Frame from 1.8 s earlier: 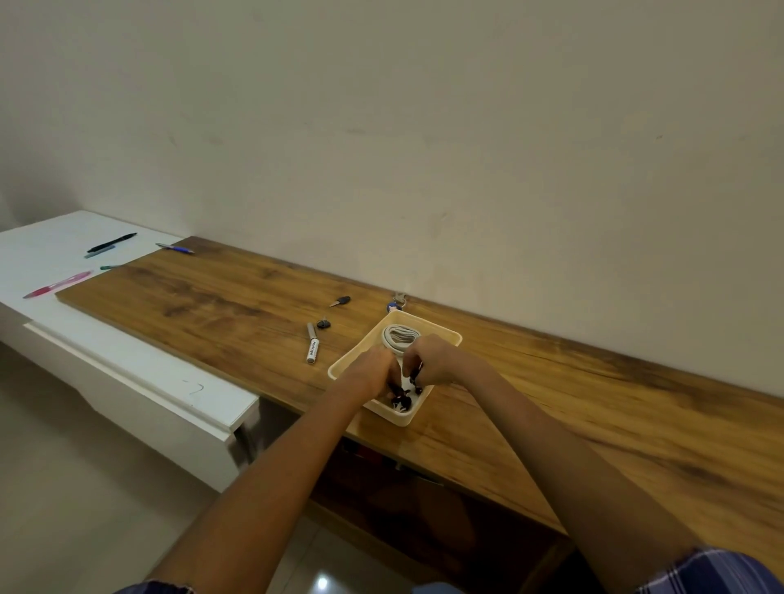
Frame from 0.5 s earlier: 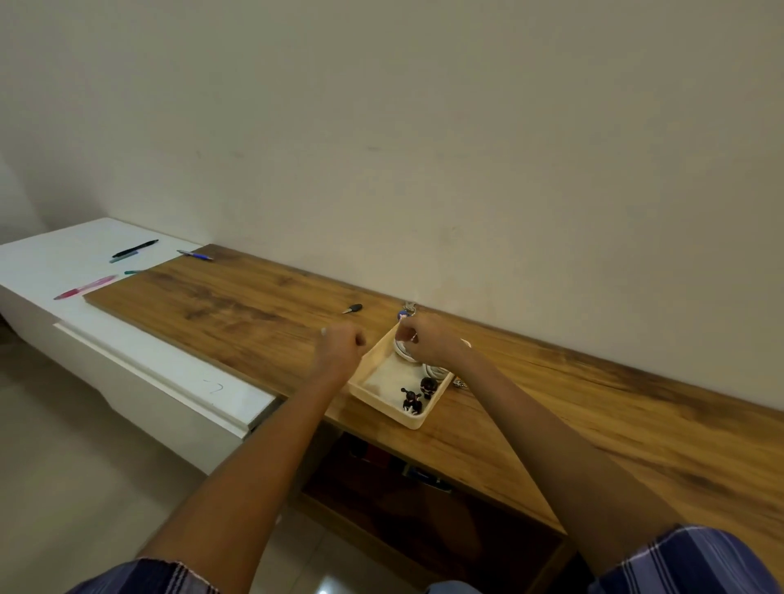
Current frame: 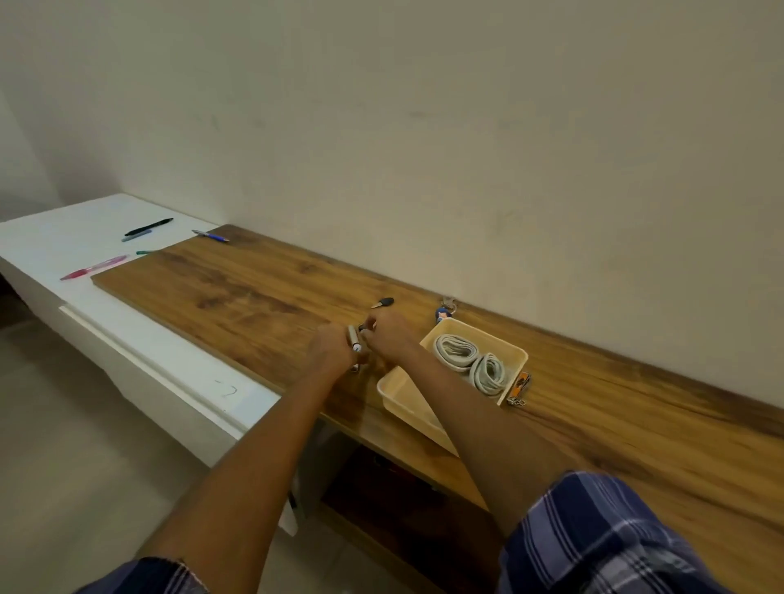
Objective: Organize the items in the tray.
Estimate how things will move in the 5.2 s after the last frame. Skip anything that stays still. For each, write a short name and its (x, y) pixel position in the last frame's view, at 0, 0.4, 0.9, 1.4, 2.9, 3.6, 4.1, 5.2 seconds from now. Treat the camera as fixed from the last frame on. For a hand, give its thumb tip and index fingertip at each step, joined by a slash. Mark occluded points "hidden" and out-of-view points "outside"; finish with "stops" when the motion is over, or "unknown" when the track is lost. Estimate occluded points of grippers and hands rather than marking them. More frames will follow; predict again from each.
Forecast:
silver cylindrical battery: (358, 352) (350, 356) (420, 377) (412, 406) stops
silver cylindrical battery: (353, 334) (350, 335) (441, 357) (420, 390) (412, 402) stops
black-headed key: (367, 329) (367, 329) (367, 329) (367, 329) (364, 328) (432, 387) hidden hidden
black-headed key: (385, 303) (385, 303) (385, 303) (385, 303) (392, 317) (449, 377) (445, 382) (446, 368)
left hand: (364, 348)/(354, 350) (347, 360)/(343, 349) (409, 383)/(418, 369) (398, 356)/(409, 358) (363, 328)/(362, 327) (436, 376)/(421, 364) (426, 364)/(423, 362) (429, 366)/(429, 366)
right hand: (366, 329)/(369, 332) (358, 338)/(364, 340) (453, 361)/(460, 362) (418, 383)/(425, 378) (391, 322)/(395, 315) (450, 362)/(452, 346) (450, 380)/(449, 364) (458, 363)/(452, 362)

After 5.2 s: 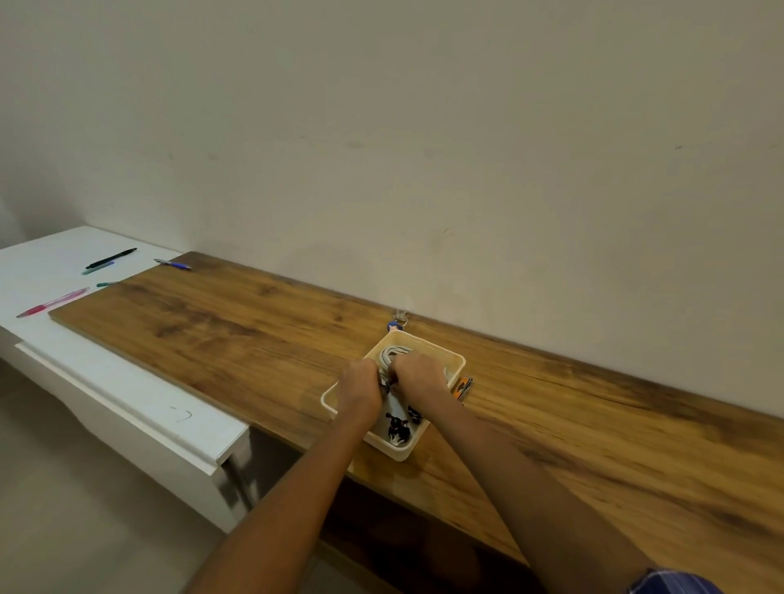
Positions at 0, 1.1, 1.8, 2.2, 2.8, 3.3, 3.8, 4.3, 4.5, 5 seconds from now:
blue figurine keychain: (396, 322) (397, 326) (393, 323) (376, 352) (369, 381) (368, 392) (380, 397) (377, 400) stops
left hand: (374, 377)/(376, 378) (353, 354)/(338, 341) (403, 314)/(393, 301) (373, 344)/(365, 321) (367, 381)/(363, 368) (368, 380)/(358, 379) (362, 387)/(356, 377) (358, 381)/(351, 373) (355, 385)/(353, 376) (353, 365)/(353, 361)
right hand: (401, 373)/(397, 373) (413, 327)/(412, 326) (407, 290)/(406, 294) (375, 320)/(378, 325) (368, 354)/(373, 354) (373, 363)/(377, 364) (371, 374)/(374, 372) (374, 389)/(378, 376) (376, 409)/(383, 391) (468, 355)/(463, 359)

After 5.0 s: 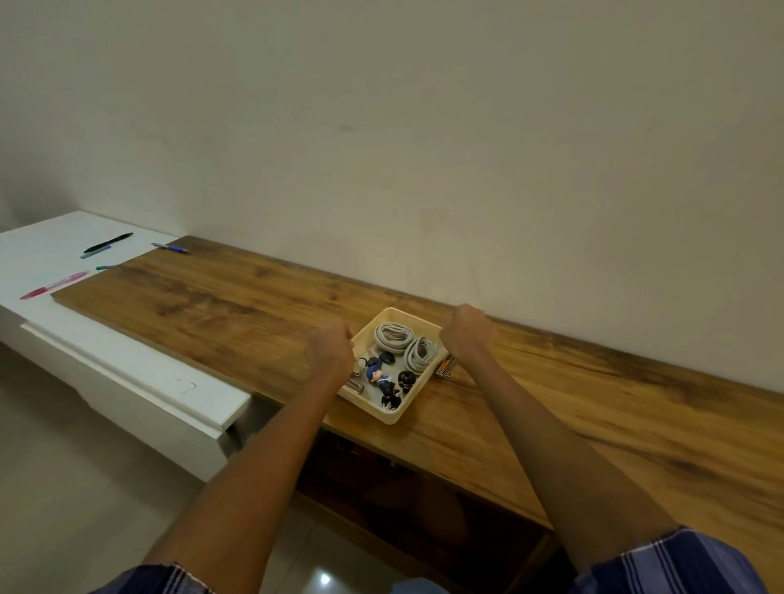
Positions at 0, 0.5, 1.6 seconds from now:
orange keychain: (446, 366) (463, 372) (392, 399)
left hand: (348, 337)/(348, 334) (336, 341)/(337, 339) (328, 353)/(330, 350)
right hand: (455, 327)/(451, 330) (452, 359)/(457, 361) (374, 390)/(375, 375)

